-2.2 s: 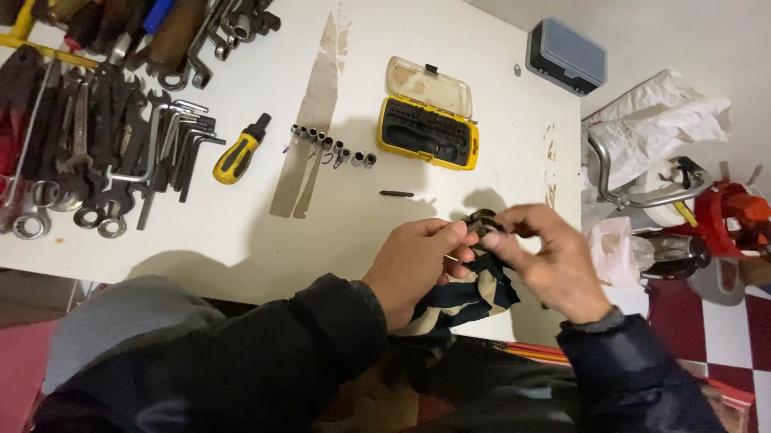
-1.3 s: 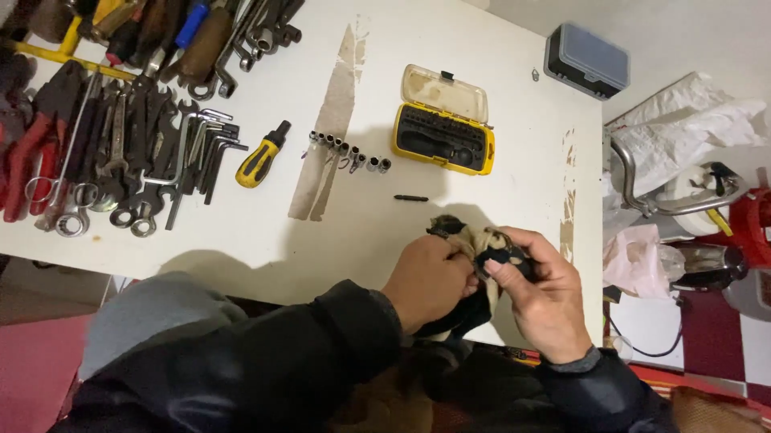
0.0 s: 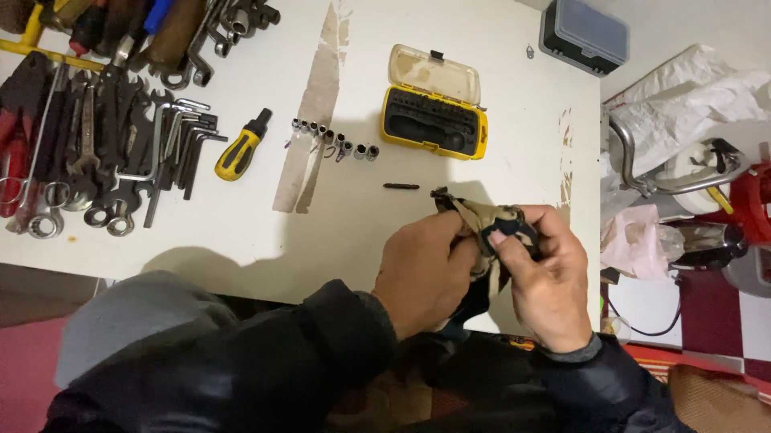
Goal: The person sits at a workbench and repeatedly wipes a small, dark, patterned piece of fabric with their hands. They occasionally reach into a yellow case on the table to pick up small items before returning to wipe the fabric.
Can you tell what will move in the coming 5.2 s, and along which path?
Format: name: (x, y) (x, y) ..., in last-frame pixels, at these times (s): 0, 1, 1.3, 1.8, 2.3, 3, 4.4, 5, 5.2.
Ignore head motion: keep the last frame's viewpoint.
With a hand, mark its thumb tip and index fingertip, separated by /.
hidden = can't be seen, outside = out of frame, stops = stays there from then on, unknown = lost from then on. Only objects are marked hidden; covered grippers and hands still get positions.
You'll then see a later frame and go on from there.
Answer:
black and beige patterned cloth: (485, 247) (495, 236) (488, 236) (490, 240) (487, 248) (500, 243) (490, 279) (491, 281) (502, 264)
left hand: (470, 230)/(464, 251) (477, 231)/(480, 241) (478, 239)/(483, 252) (478, 233)/(478, 237) (482, 236)/(489, 260) (486, 232)/(491, 251) (485, 238)/(490, 257) (492, 239)/(494, 266) (491, 239)/(493, 257)
right hand: (503, 232)/(504, 219) (525, 234)/(526, 210) (510, 223)/(511, 215) (511, 227)/(516, 218) (510, 232)/(516, 220) (533, 221)/(535, 212) (504, 238)/(494, 231) (503, 235)/(489, 236) (539, 218)/(525, 224)

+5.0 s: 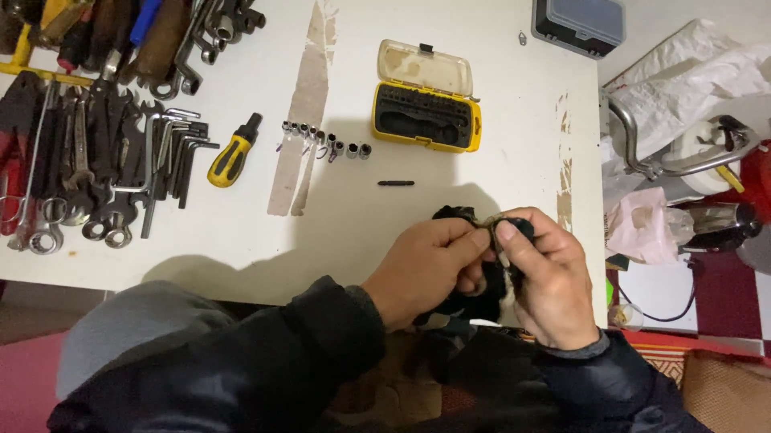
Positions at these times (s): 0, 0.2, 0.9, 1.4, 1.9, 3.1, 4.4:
black and beige patterned cloth: (488, 274) (499, 257) (488, 271) (491, 266) (477, 264) (487, 279) (484, 268)
left hand: (487, 232)/(492, 258) (486, 232)/(490, 250) (479, 236)/(466, 252) (482, 232)/(478, 249) (474, 220)/(475, 241) (486, 223)/(491, 220) (477, 233)/(478, 251)
right hand: (498, 227)/(484, 229) (534, 208)/(520, 214) (503, 225)/(497, 230) (504, 209)/(509, 236) (491, 220)/(487, 215) (497, 240)/(495, 227) (500, 231)/(501, 221)

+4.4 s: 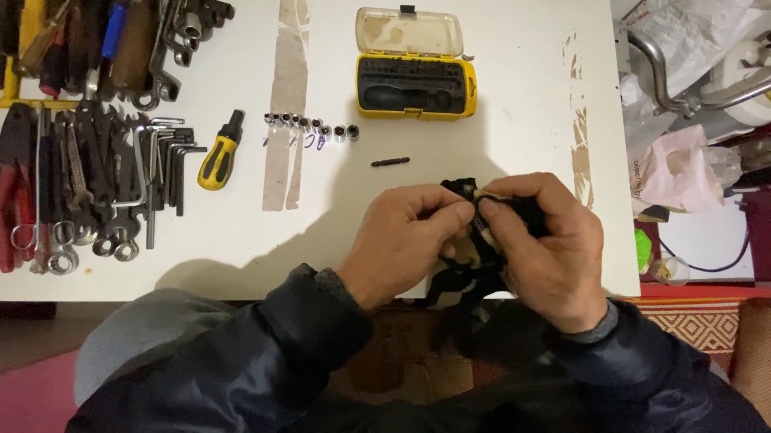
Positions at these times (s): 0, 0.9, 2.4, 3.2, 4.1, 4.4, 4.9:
black and beige patterned cloth: (479, 247) (484, 244) (480, 244) (613, 213) (607, 203) (607, 203) (595, 201)
left hand: (467, 210)/(470, 229) (467, 203)/(469, 226) (462, 203)/(460, 227) (402, 66)/(398, 75) (402, 59)/(400, 64) (403, 65)/(404, 73) (368, 51)/(376, 50)
right hand: (493, 204)/(493, 193) (511, 192)/(508, 182) (500, 210)/(492, 197) (675, 159)/(675, 141) (649, 164)/(649, 150) (647, 167)/(650, 147) (645, 165)/(644, 153)

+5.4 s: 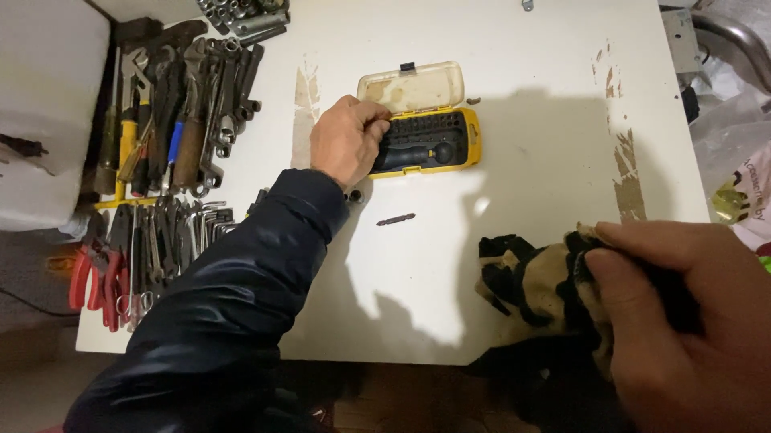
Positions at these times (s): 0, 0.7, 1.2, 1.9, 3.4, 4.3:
black and beige patterned cloth: (548, 298) (548, 292) (486, 289) (498, 296) (464, 342) (442, 334)
left hand: (378, 122)/(389, 119) (382, 122)/(390, 122) (390, 123)/(397, 115) (415, 124)/(420, 117) (442, 316)/(444, 314) (443, 313)/(424, 331)
right hand: (607, 248)/(607, 234) (616, 238)/(623, 215) (490, 317)/(493, 272) (543, 312)/(529, 306) (467, 313)/(465, 323) (469, 316)/(459, 315)

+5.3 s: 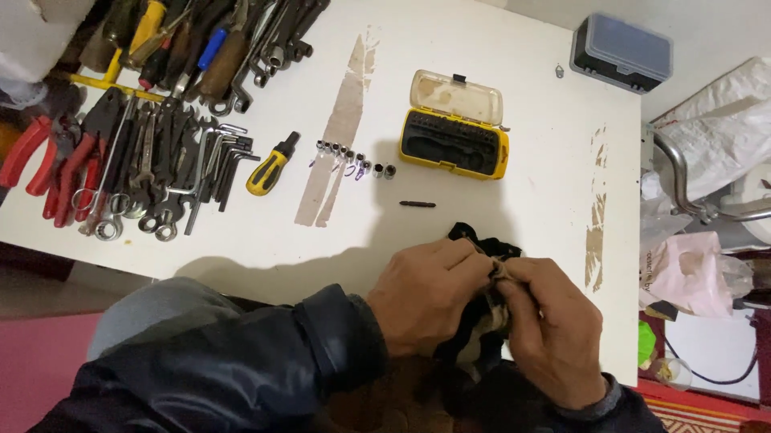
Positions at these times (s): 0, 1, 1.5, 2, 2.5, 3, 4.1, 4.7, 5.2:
black and beige patterned cloth: (484, 310) (481, 314) (480, 311) (491, 309) (489, 309) (485, 305) (484, 316) (508, 295) (495, 296)
left hand: (488, 283)/(475, 285) (486, 262)/(471, 286) (489, 257)/(471, 283) (499, 256)/(488, 283) (493, 258)/(480, 277) (497, 255)/(493, 275) (505, 253)/(509, 246) (485, 243)/(483, 263) (494, 259)/(487, 283)
right hand: (511, 281)/(496, 271) (512, 271)/(500, 267) (510, 270)/(501, 256) (527, 268)/(521, 256) (522, 270)/(517, 259) (509, 267)/(499, 247) (512, 277)/(502, 271) (558, 255)/(549, 251) (522, 262)/(513, 240)

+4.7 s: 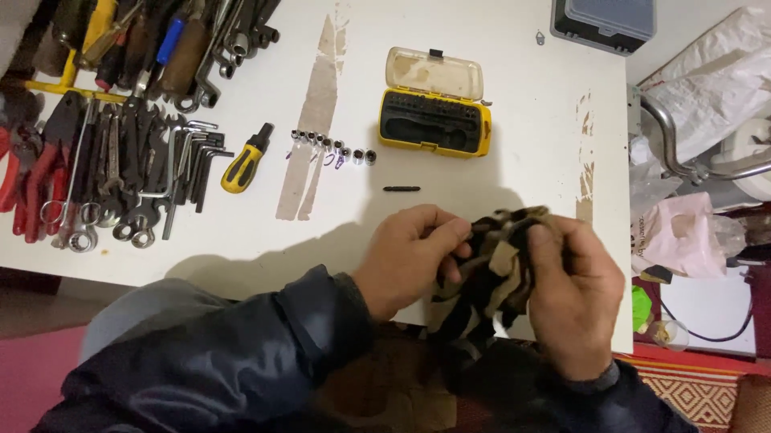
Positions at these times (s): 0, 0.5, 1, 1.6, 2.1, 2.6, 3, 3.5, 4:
black and beige patterned cloth: (492, 274) (478, 276) (458, 268) (473, 274) (469, 271) (470, 273) (494, 272) (486, 281) (495, 285)
left hand: (464, 224)/(464, 244) (475, 239)/(469, 264) (463, 239)/(461, 253) (461, 237)/(459, 244) (462, 251)/(475, 257) (469, 255)/(472, 266) (474, 252)/(473, 273) (476, 254)/(461, 260) (479, 252)/(476, 255)
right hand: (539, 230)/(531, 226) (502, 240)/(493, 218) (474, 269)/(474, 226) (488, 261)/(495, 259) (486, 256)/(487, 244) (484, 256)/(485, 251) (524, 238)/(534, 233) (501, 246)/(510, 248) (503, 249)/(513, 241)

